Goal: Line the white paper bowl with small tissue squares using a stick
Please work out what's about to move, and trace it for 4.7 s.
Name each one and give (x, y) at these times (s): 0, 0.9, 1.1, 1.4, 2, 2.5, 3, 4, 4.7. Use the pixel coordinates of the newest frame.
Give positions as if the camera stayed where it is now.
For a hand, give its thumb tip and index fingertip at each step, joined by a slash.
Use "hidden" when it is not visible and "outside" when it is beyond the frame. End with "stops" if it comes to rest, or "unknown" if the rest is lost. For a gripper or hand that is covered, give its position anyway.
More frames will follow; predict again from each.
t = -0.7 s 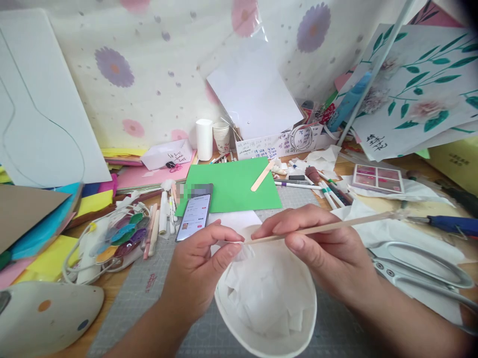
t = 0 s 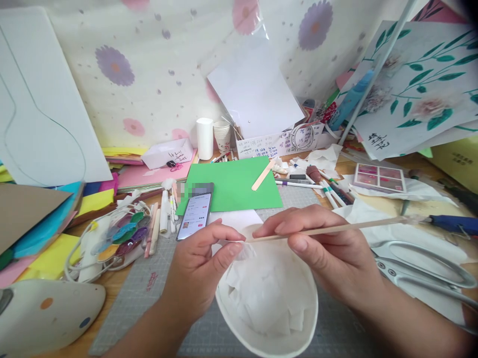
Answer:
long thin wooden stick: (325, 231) (330, 237) (333, 236) (333, 236) (334, 238) (329, 243) (317, 239) (309, 268) (311, 264)
small white tissue square: (244, 250) (243, 251) (244, 251) (246, 252) (245, 251) (245, 246) (251, 255) (249, 266) (244, 252)
left hand: (238, 241)/(241, 246) (236, 243)/(240, 251) (235, 242)/(240, 251) (237, 241)/(246, 247) (241, 254)/(240, 257) (250, 260)/(243, 269) (248, 263)/(249, 271) (261, 273)/(248, 282) (243, 258)/(253, 266)
right hand: (289, 239)/(277, 236) (285, 249)/(273, 247) (288, 244)/(277, 240) (284, 249)/(275, 246) (284, 249)/(273, 251) (291, 257)/(275, 255) (281, 255)/(271, 253) (290, 294)/(274, 275) (284, 280)/(266, 264)

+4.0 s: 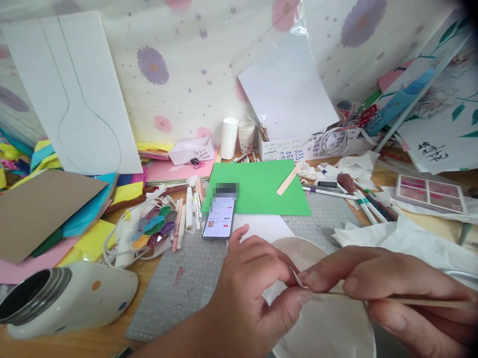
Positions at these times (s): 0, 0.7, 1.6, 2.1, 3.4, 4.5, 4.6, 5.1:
long thin wooden stick: (392, 299) (391, 295) (417, 250) (414, 253) (409, 251) (408, 257) stops
small white tissue square: (299, 280) (291, 264) (302, 258) (302, 258) (304, 258) (303, 263) stops
left hand: (307, 289)/(295, 296) (287, 270)/(300, 281) (197, 223)/(208, 218) (198, 213)/(211, 214) (191, 231)/(212, 234) (197, 226)/(213, 219) (196, 224)/(214, 219) (193, 217)/(206, 212)
right hand: (360, 323)/(347, 301) (345, 304)/(334, 286) (348, 253)/(335, 258) (352, 256)/(344, 257) (353, 257)/(344, 255) (346, 260)/(341, 254) stops

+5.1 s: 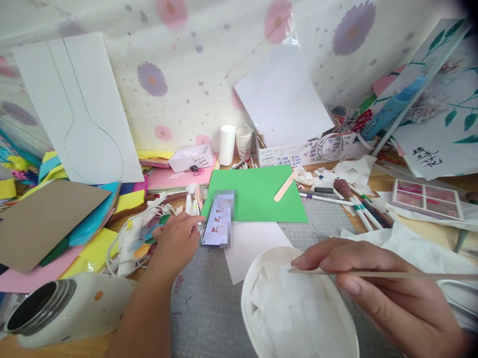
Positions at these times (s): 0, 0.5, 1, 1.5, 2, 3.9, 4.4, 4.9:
long thin wooden stick: (382, 274) (377, 274) (384, 279) (372, 279) (361, 278) (350, 297) (352, 296) (356, 297)
small white tissue square: (290, 276) (288, 277) (291, 280) (289, 280) (287, 279) (277, 287) stops
left hand: (192, 226)/(205, 220) (189, 225)/(201, 219) (200, 232)/(215, 227) (198, 219)/(208, 211) (191, 225)/(208, 217) (282, 290)/(280, 292) (274, 286)/(281, 286) (276, 287)/(275, 293)
right hand: (332, 277)/(325, 273) (332, 280)/(323, 274) (336, 286)/(329, 276) unknown

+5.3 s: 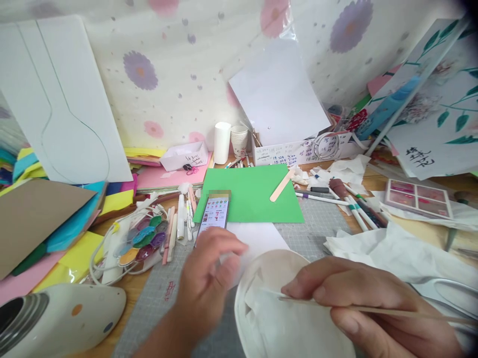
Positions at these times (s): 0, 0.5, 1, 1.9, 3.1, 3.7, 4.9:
long thin wooden stick: (375, 310) (385, 304) (393, 304) (418, 270) (414, 274) (415, 322) (420, 242)
small white tissue square: (272, 301) (277, 298) (279, 298) (289, 262) (292, 273) (293, 281) (312, 232)
left hand: (233, 253)/(246, 251) (201, 217)/(211, 209) (208, 215)/(216, 208) (287, 258)/(287, 266) (284, 267)/(287, 266) (287, 279)/(287, 294) (283, 321)/(292, 353)
right hand: (324, 315)/(314, 308) (330, 305)/(321, 304) (340, 308)/(330, 307) (358, 266)/(348, 269) (355, 273)/(339, 274) (345, 311)/(340, 317) (385, 232)/(375, 230)

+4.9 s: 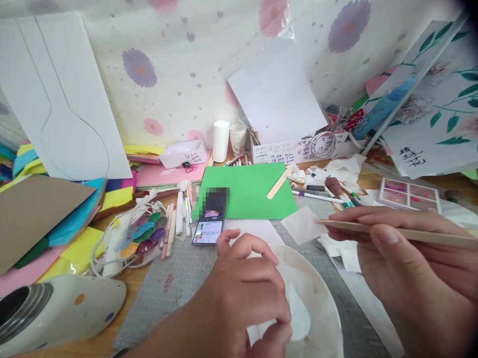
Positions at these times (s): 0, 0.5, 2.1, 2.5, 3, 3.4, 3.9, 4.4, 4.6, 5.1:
long thin wooden stick: (400, 234) (395, 241) (382, 260) (372, 284) (368, 295) (365, 286) (365, 282) (360, 282) (366, 272) (385, 270)
small white tissue square: (303, 226) (302, 249) (283, 278) (282, 286) (283, 295) (278, 283) (278, 267) (275, 270) (275, 275) (280, 276)
left hand: (274, 308)/(280, 335) (210, 230)/(222, 236) (210, 238)/(213, 249) (294, 302)/(277, 301) (308, 324)/(269, 301) (281, 285)/(270, 296) (272, 277)/(270, 290) (276, 284)/(270, 295) (232, 234)/(238, 239) (208, 206)/(216, 200)
right hand: (370, 225)/(361, 224) (374, 243)/(367, 239) (343, 270)/(331, 270) (341, 298)/(327, 289) (337, 307)/(323, 298) (337, 304)/(320, 295) (328, 290)/(315, 286) (319, 293)/(309, 283) (325, 282)/(311, 283) (335, 274)/(320, 280)

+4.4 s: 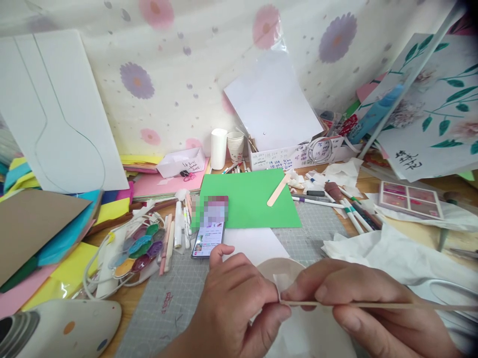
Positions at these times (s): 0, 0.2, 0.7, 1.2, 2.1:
long thin wooden stick: (375, 305) (380, 294) (401, 292) (416, 298) (395, 299)
small white tissue square: (281, 288) (282, 297) (288, 299) (289, 301) (268, 295)
left hand: (283, 303)/(277, 315) (234, 248)/(240, 252) (208, 216)/(216, 210) (223, 228)/(228, 221) (300, 311)/(281, 294)
right hand: (330, 316)/(320, 308) (336, 304)/(322, 307) (347, 296)/(331, 304) (355, 303)/(340, 306) (341, 301)/(328, 304)

